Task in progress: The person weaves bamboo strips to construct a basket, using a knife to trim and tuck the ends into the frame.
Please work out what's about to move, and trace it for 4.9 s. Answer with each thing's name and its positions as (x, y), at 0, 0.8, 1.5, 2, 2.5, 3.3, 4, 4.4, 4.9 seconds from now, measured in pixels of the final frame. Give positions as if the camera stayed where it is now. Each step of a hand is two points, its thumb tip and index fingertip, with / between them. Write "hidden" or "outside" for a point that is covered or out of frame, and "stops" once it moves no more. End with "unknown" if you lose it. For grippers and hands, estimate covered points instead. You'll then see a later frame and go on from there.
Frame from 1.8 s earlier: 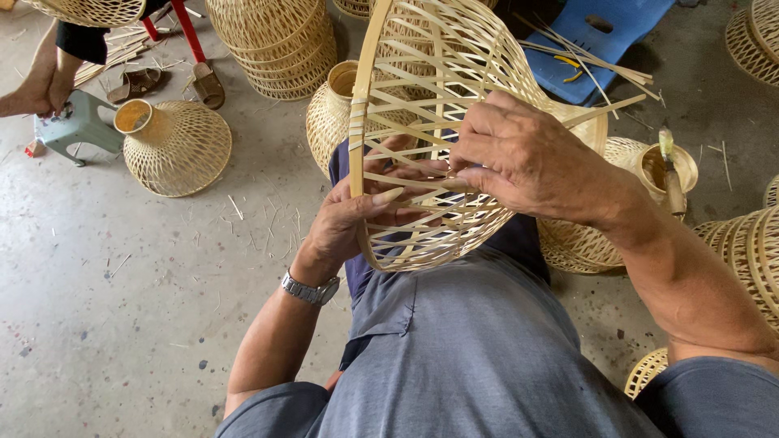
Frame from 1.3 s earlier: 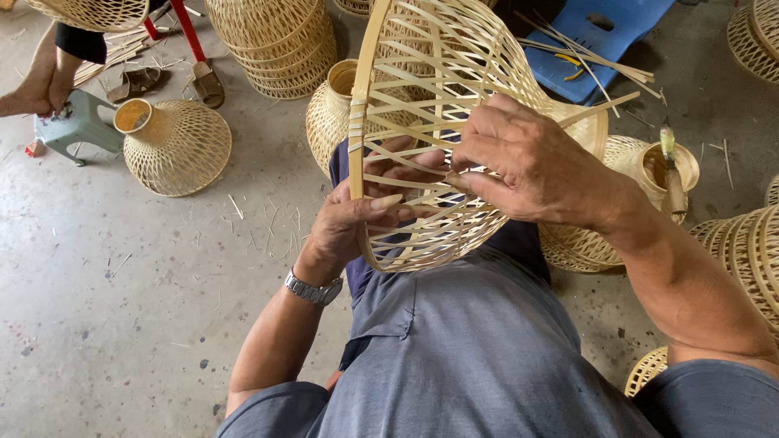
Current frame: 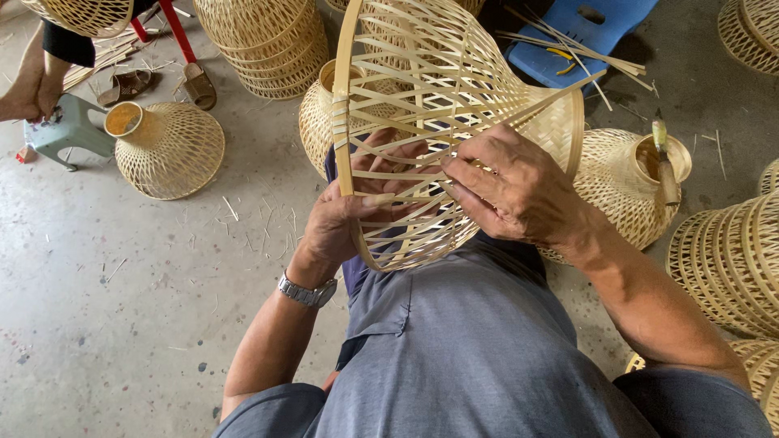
woven bamboo basket: (441, 124) (439, 123) (438, 122) (445, 125) (445, 122) (439, 135) (434, 112) (414, 129) (414, 120)
thin bamboo strip: (517, 118) (498, 122) (492, 123) (497, 130) (509, 124) (489, 128) (496, 99) (472, 141) (489, 136)
left hand: (383, 202)/(387, 127) (387, 210)/(397, 128) (392, 209)/(401, 127) (388, 207)/(401, 131) (392, 207)/(402, 139) (388, 198)/(408, 157) (318, 107)/(322, 80) outside outside
right hand: (449, 190)/(449, 172) (455, 194)/(452, 161) (460, 173)/(458, 161) (424, 180)/(406, 159) (424, 180)/(402, 140) (568, 83)/(575, 65) (558, 118)/(572, 97) (502, 243)/(514, 205) (452, 74)/(446, 47)

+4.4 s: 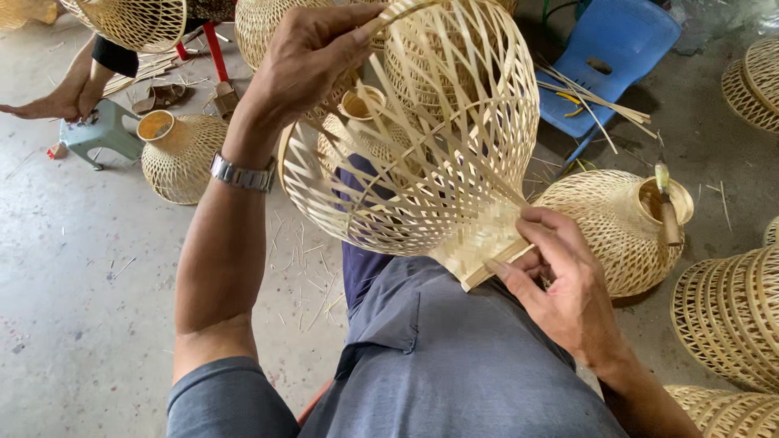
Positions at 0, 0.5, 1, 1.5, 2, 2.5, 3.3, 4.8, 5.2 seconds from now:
thin bamboo strip: (481, 168) (497, 164) (472, 153) (479, 157) (474, 158) (464, 147) (473, 150) (468, 144) (467, 142)
left hand: (367, 26)/(385, 10) (394, 7)/outside (386, 20)/(398, 4) (393, 26)/(403, 7) (392, 34)/(403, 12) (387, 33)/(404, 7) (388, 41)/(401, 24) (376, 34)/(400, 18) (374, 36)/(397, 18)
right hand: (502, 264)/(516, 230) (466, 107)/(463, 83) (426, 108)/(422, 88) (425, 104)/(427, 97) (404, 111)/(424, 94) (392, 77)/(403, 68) (414, 95)/(417, 81) (424, 63)/(410, 43) (433, 50)/(426, 35)

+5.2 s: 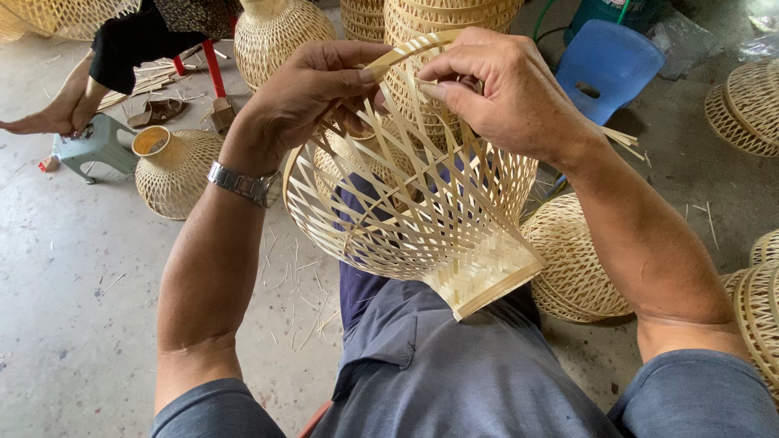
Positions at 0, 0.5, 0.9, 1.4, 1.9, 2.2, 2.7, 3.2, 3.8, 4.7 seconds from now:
thin bamboo strip: (465, 176) (461, 175) (457, 173) (457, 174) (456, 174) (453, 167) (457, 171) (453, 165) stops
left hand: (372, 71)/(396, 53) (370, 65)/(393, 54) (368, 64)/(390, 57) (370, 65)/(394, 64) (363, 67)/(382, 79) (343, 66)/(384, 68) (370, 71)/(378, 59) (381, 76)/(383, 64) stops
right hand: (431, 88)/(425, 73) (396, 103)/(382, 93) (395, 115)/(383, 103) (390, 104)/(380, 106) (374, 87)/(376, 84) (381, 67)/(386, 70) (481, 172)/(494, 164) (483, 206)/(501, 203) (488, 203)/(488, 205) (492, 202)/(492, 208)

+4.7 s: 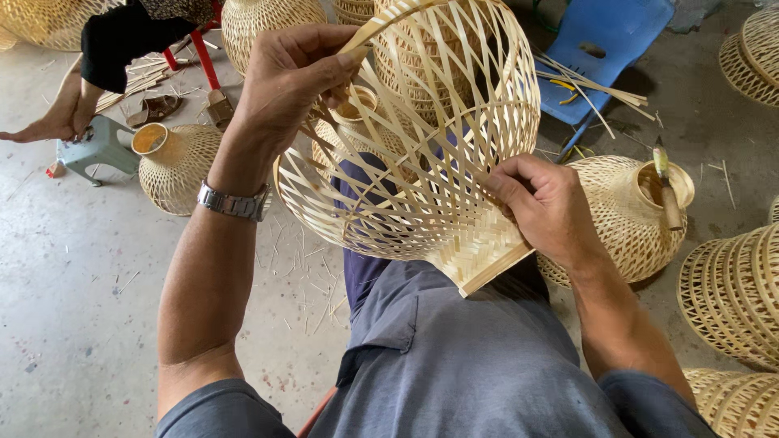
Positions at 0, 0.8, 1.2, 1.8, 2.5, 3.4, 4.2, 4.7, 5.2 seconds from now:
left hand: (354, 55)/(363, 39) (340, 78)/(368, 35) (357, 71)/(369, 35) (356, 70)/(373, 35) (364, 53)/(374, 39) (366, 62)/(374, 37) (368, 71)/(361, 22) (367, 71)/(370, 30) (364, 74)/(372, 37)

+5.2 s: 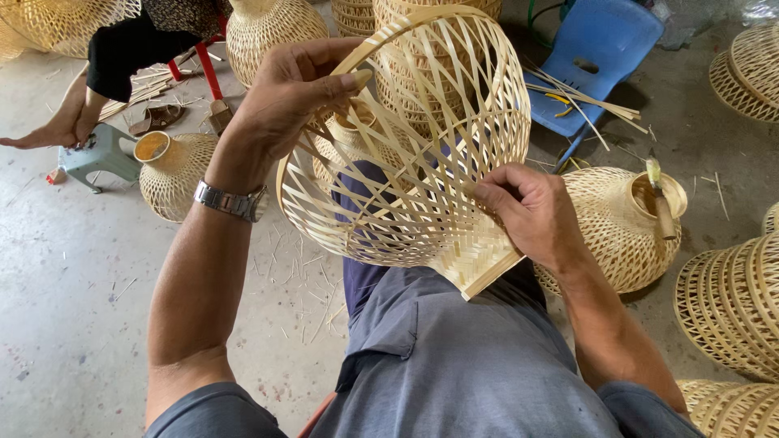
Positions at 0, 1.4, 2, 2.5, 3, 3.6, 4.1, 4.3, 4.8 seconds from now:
woven bamboo basket: (419, 156) (413, 116) (457, 72) (450, 75) (448, 81) (448, 84) stops
thin bamboo strip: (436, 152) (429, 137) (474, 87) (469, 80) (466, 99) (465, 102) (462, 110) (454, 107) (456, 109)
left hand: (359, 82)/(366, 48) (285, 92)/(282, 36) (286, 107)/(285, 57) (317, 118)/(295, 71) (303, 108)/(305, 82) (308, 121)/(302, 80) (364, 132)/(317, 88) (386, 143)/(365, 114) (381, 144)/(361, 122)
right hand: (476, 191)/(478, 198) (559, 193)/(586, 136) (558, 152)/(558, 167) (564, 143)/(559, 149) (557, 153)/(561, 155) (559, 153)/(562, 159) (553, 155)/(560, 162) (551, 155)/(557, 169) (546, 157)/(551, 162)

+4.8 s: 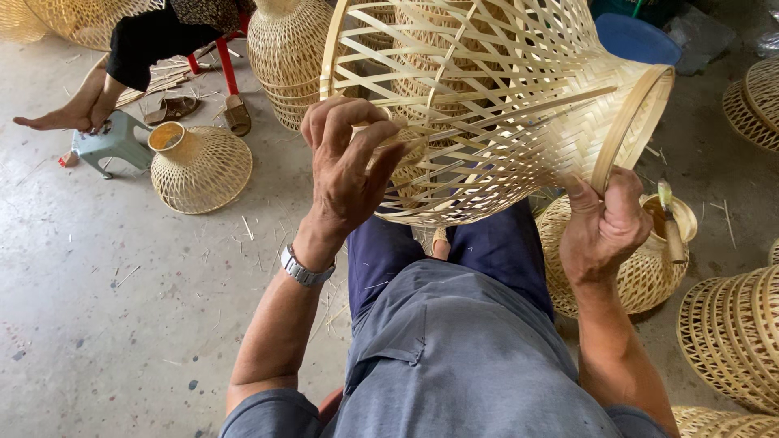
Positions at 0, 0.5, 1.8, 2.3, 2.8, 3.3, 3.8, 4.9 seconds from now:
woven bamboo basket: (484, 97) (492, 96) (484, 106) (491, 99) (495, 100) (496, 96) (504, 109) (518, 130)
thin bamboo strip: (489, 119) (498, 118) (490, 118) (502, 119) (501, 134) (497, 130) (508, 126) (529, 151)
left hand: (411, 147)/(395, 124) (409, 142)/(382, 120) (380, 142)/(382, 106) (322, 112)/(326, 81) (348, 120)/(348, 81) (338, 118)/(343, 92) (363, 131)/(360, 94) (411, 158)/(417, 144)
right hand: (571, 173)/(575, 178) (578, 179)/(583, 183) (585, 175)/(585, 177) (588, 178)/(591, 181) (581, 191)/(590, 183) (576, 193)/(587, 222) (603, 191)/(603, 197) (595, 157)/(606, 138)

